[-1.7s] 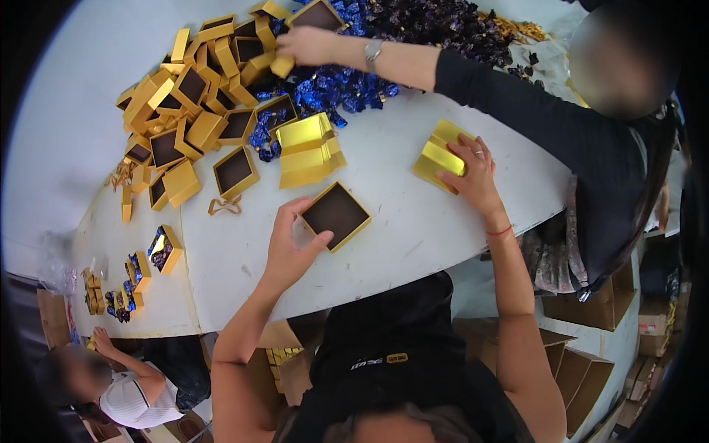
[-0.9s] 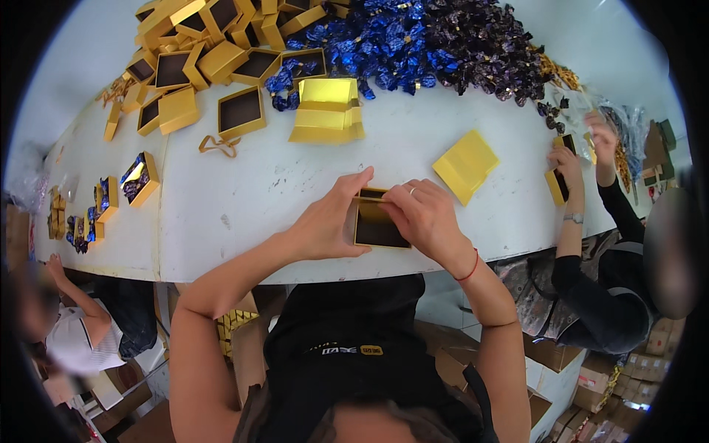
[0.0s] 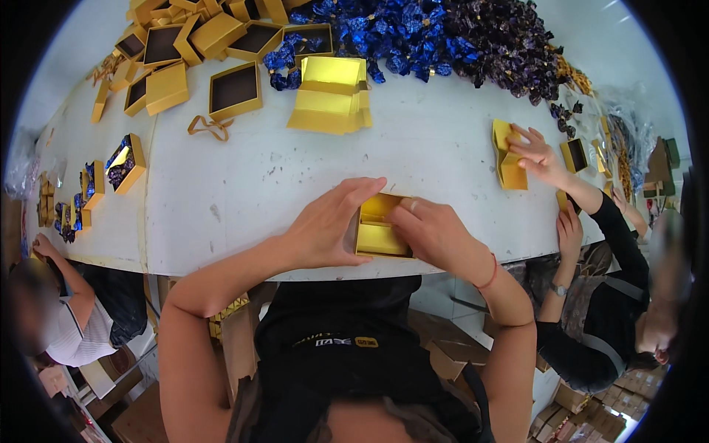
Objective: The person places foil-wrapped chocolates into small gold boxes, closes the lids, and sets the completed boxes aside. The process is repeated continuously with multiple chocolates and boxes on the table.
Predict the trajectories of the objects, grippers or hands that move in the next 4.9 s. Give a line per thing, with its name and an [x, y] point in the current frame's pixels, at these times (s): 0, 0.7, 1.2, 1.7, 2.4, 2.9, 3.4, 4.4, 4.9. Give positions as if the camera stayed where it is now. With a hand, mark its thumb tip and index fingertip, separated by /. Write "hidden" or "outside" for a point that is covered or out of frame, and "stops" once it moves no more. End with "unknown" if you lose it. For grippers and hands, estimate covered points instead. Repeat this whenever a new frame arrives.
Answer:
gold box: [383, 225] [386, 222] [390, 229] [394, 232] [388, 226] [385, 225] [384, 228] [530, 150] [531, 150]
gold box: [235, 90] [235, 90] [235, 90] [235, 90] [235, 90] [235, 90] [235, 90] [275, 134] [367, 214]
gold card divider: [382, 226] [388, 222] [391, 230] [394, 236] [387, 235] [383, 231] [380, 230] hidden hidden
blue foil chocolate: hidden hidden [439, 73] [429, 203] [385, 212] [395, 212] [394, 212] [538, 149] [540, 149]
dark purple foil chocolate: hidden hidden hidden hidden hidden [462, 65] [373, 242] [525, 145] [530, 149]
left hand: [367, 256]/[383, 184] [369, 227]/[366, 221] [376, 227]/[378, 215] [379, 232]/[388, 198] [375, 231]/[385, 210] [375, 216]/[373, 209] [372, 201]/[370, 204] [272, 173]/[270, 167] [351, 248]/[360, 225]
right hand: [398, 231]/[398, 227] [442, 83]/[435, 76] [438, 86]/[436, 73] [426, 202]/[438, 184] [402, 213]/[408, 212] [461, 87]/[459, 86] [376, 276]/[374, 254] [515, 161]/[526, 148] [459, 133]/[480, 116]

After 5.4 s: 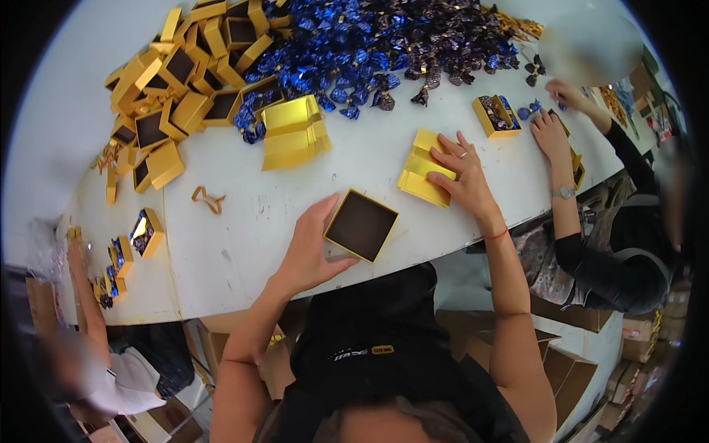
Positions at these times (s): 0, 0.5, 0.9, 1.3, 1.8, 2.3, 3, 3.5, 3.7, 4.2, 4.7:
gold box: [361, 225] [367, 224] [365, 228] [366, 223] [371, 228] [370, 231] [371, 232] [370, 236] [378, 230] [382, 231] [378, 236]
gold card divider: [429, 169] [433, 163] [437, 171] [424, 190] [369, 225] [369, 231] [371, 233] stops
dark purple foil chocolate: hidden hidden hidden hidden hidden [378, 96] [400, 108] [364, 223] [371, 213] [373, 214] [370, 222]
blue foil chocolate: hidden hidden hidden hidden hidden hidden hidden hidden [362, 101] [389, 165] [375, 255]
left hand: [351, 264]/[333, 195] [368, 255]/[360, 191] [368, 261]/[357, 195] [373, 254]/[349, 185] [373, 258]/[350, 192] [364, 240]/[355, 220] [351, 235]/[347, 234] [356, 233]/[351, 226] [358, 233]/[361, 224] [353, 232]/[361, 225] [310, 193]/[309, 176]
right hand: [432, 176]/[435, 151] [431, 183]/[444, 142] [440, 182]/[453, 148] [436, 181]/[435, 162] [386, 232]/[380, 230] [374, 224]/[368, 221] [393, 102]/[395, 92] [378, 212]/[372, 211] [373, 128]/[368, 121] [399, 169]/[397, 153] [377, 269]/[380, 252]

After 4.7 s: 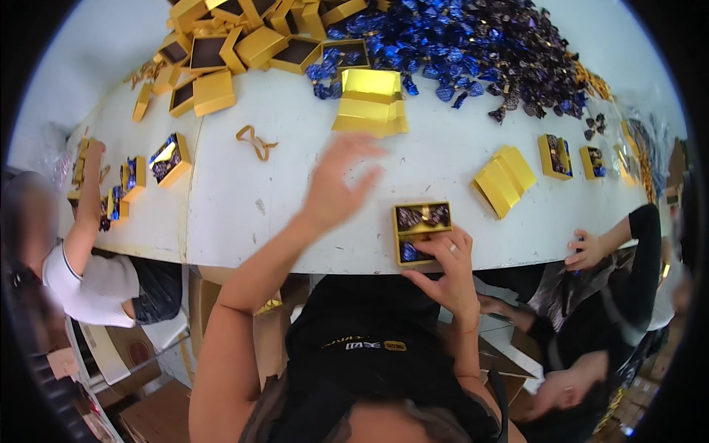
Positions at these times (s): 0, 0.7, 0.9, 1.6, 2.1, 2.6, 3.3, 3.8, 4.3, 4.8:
gold box: [422, 233] [561, 199] stops
gold box: [296, 54] [272, 104] [309, 163] [432, 228] [432, 228] [432, 228] [427, 229] [428, 231] [430, 229] [427, 221]
gold card divider: hidden [509, 151] [495, 140] [480, 160] [488, 182] [456, 147] [426, 226] [430, 237] [432, 235] [428, 224]
dark purple foil chocolate: [422, 217] [566, 194] stops
blue foil chocolate: [419, 251] [561, 206] stops
blue foil chocolate: hidden hidden hidden hidden hidden [481, 92] [468, 86] [435, 210] stops
dark purple foil chocolate: hidden hidden hidden hidden hidden hidden hidden [505, 107] [508, 110] [430, 233]
left hand: [374, 170]/[379, 153] [264, 130]/[261, 119] [292, 207]/[291, 197] [465, 205]/[467, 160] [481, 178]/[484, 156] [447, 153]/[447, 140] [416, 231]/[421, 226] [415, 236]/[416, 235] [417, 234]/[421, 227] [406, 232]/[412, 221]
right hand: [416, 266]/[425, 251] [512, 171]/[533, 145] [490, 170]/[510, 137] [456, 190]/[505, 143] [492, 179]/[519, 154] [496, 185]/[515, 159] [476, 100]/[466, 79] [447, 223]/[441, 209] [509, 108]/[502, 97] [434, 242]/[436, 231]

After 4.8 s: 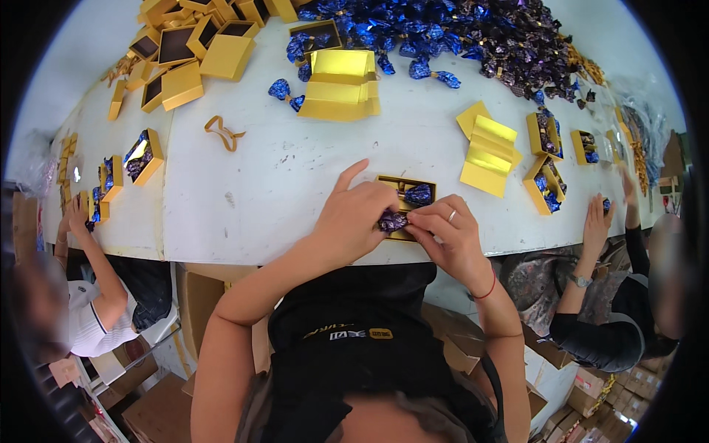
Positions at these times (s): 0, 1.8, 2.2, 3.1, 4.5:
gold box: [404, 208] [577, 177] stops
gold box: [227, 56] [385, 207] [396, 213] [403, 217] [402, 219]
gold card divider: [489, 156] [408, 201] [395, 208] [408, 217] [400, 222]
blue foil chocolate: [409, 195] [562, 184] stops
dark purple foil chocolate: [404, 223] [551, 185] stops
blue foil chocolate: [434, 74] [434, 74] [434, 74] [432, 85] [406, 204]
left hand: [382, 219]/[387, 208] [365, 246]/[366, 154] [370, 248]/[383, 157] [385, 211]/[379, 203] [395, 213]/[393, 202]
right hand: [412, 230]/[413, 219] [432, 208]/[426, 190] [417, 223]/[413, 217] [438, 92]/[439, 88] [417, 244]/[415, 224]

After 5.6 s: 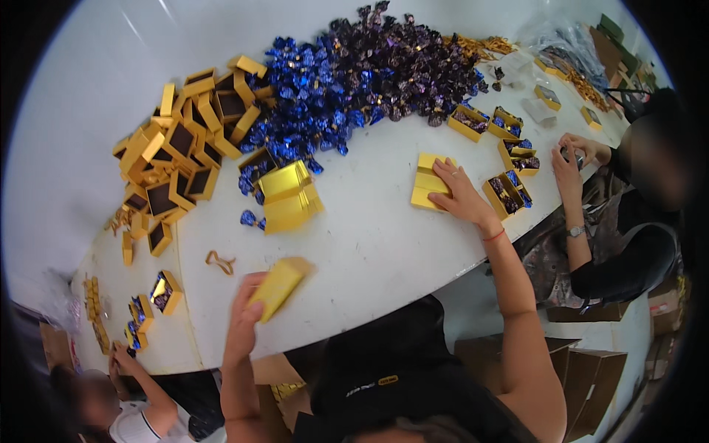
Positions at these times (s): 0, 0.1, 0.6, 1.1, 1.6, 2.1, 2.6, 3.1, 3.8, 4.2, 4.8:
gold box: [279, 288] [330, 279] [366, 266] [367, 274] [371, 272] [368, 275] [367, 273] [367, 273] hidden hidden hidden
gold box: [201, 183] [201, 183] [201, 183] [201, 183] [201, 183] [201, 183] [201, 183] [201, 183] [202, 190] [300, 269] [348, 261]
gold card divider: [432, 182] [431, 183] [396, 228] [358, 276] [364, 271] [362, 278] [361, 276] [355, 277] hidden hidden hidden
blue foil chocolate: hidden hidden hidden hidden [363, 131] [357, 260] [362, 261] [366, 261] hidden hidden hidden
dark purple foil chocolate: hidden hidden hidden hidden hidden hidden [399, 107] [378, 286] hidden hidden hidden
left hand: [254, 293]/[263, 275] [300, 266]/[324, 273] [373, 298]/[346, 246] [372, 301]/[361, 253] [361, 280]/[358, 272] [361, 283]/[356, 253] [357, 277]/[359, 267] [350, 271]/[358, 262] [211, 209]/[208, 206] [295, 308]/[291, 296] [334, 282]/[325, 264]
right hand: [432, 197]/[437, 165] [432, 195]/[435, 169] [414, 220]/[409, 211] [375, 279]/[374, 277] [362, 139]/[359, 123] [376, 254]/[369, 245] [396, 116]/[396, 102] [386, 300]/[379, 286] [472, 186]/[475, 154] [428, 201]/[444, 172] [430, 217]/[443, 180]

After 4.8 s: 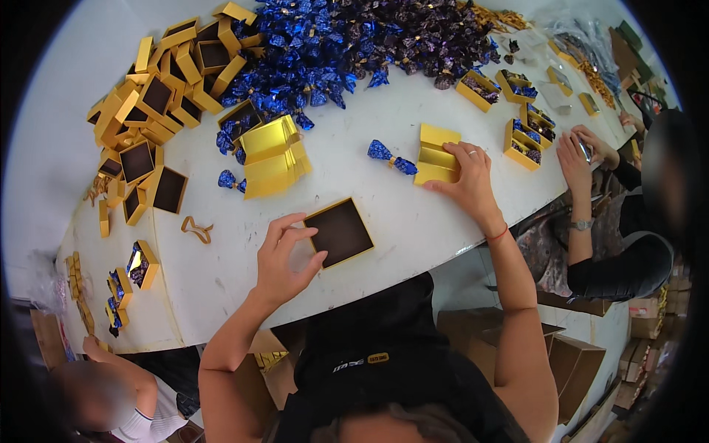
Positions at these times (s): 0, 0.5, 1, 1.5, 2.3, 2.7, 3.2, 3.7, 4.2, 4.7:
gold box: [338, 233] [338, 232] [339, 243] [334, 251] [336, 250] [337, 249] [341, 250] [341, 249] [336, 252] [435, 248]
gold card divider: [438, 156] [439, 162] [336, 245] [328, 252] [339, 256] [340, 253] [336, 256] [334, 257] [330, 256] [430, 251]
blue foil chocolate: [392, 158] [392, 158] [392, 158] [392, 158] [332, 243] [340, 242] [343, 239] [341, 237] [340, 239] [439, 233]
dark purple foil chocolate: hidden hidden hidden hidden hidden [446, 69] [369, 261] [345, 269] [347, 263] [432, 261]
left hand: [321, 254]/[312, 235] [325, 257]/[304, 216] [338, 275]/[317, 203] [349, 280]/[319, 210] [335, 259]/[311, 223] [332, 257]/[325, 240] [335, 246]/[328, 237] [329, 243]/[329, 234] [333, 250]/[324, 233] [181, 200]/[148, 191]
right hand: [429, 187]/[447, 148] [465, 160]/[461, 151] [357, 242]/[353, 236] [350, 246]/[352, 240] [346, 246]/[343, 244] [442, 80]/[451, 63] [349, 282]/[350, 266] [361, 263]/[362, 260] [352, 270]/[341, 251] [430, 271]/[442, 225]

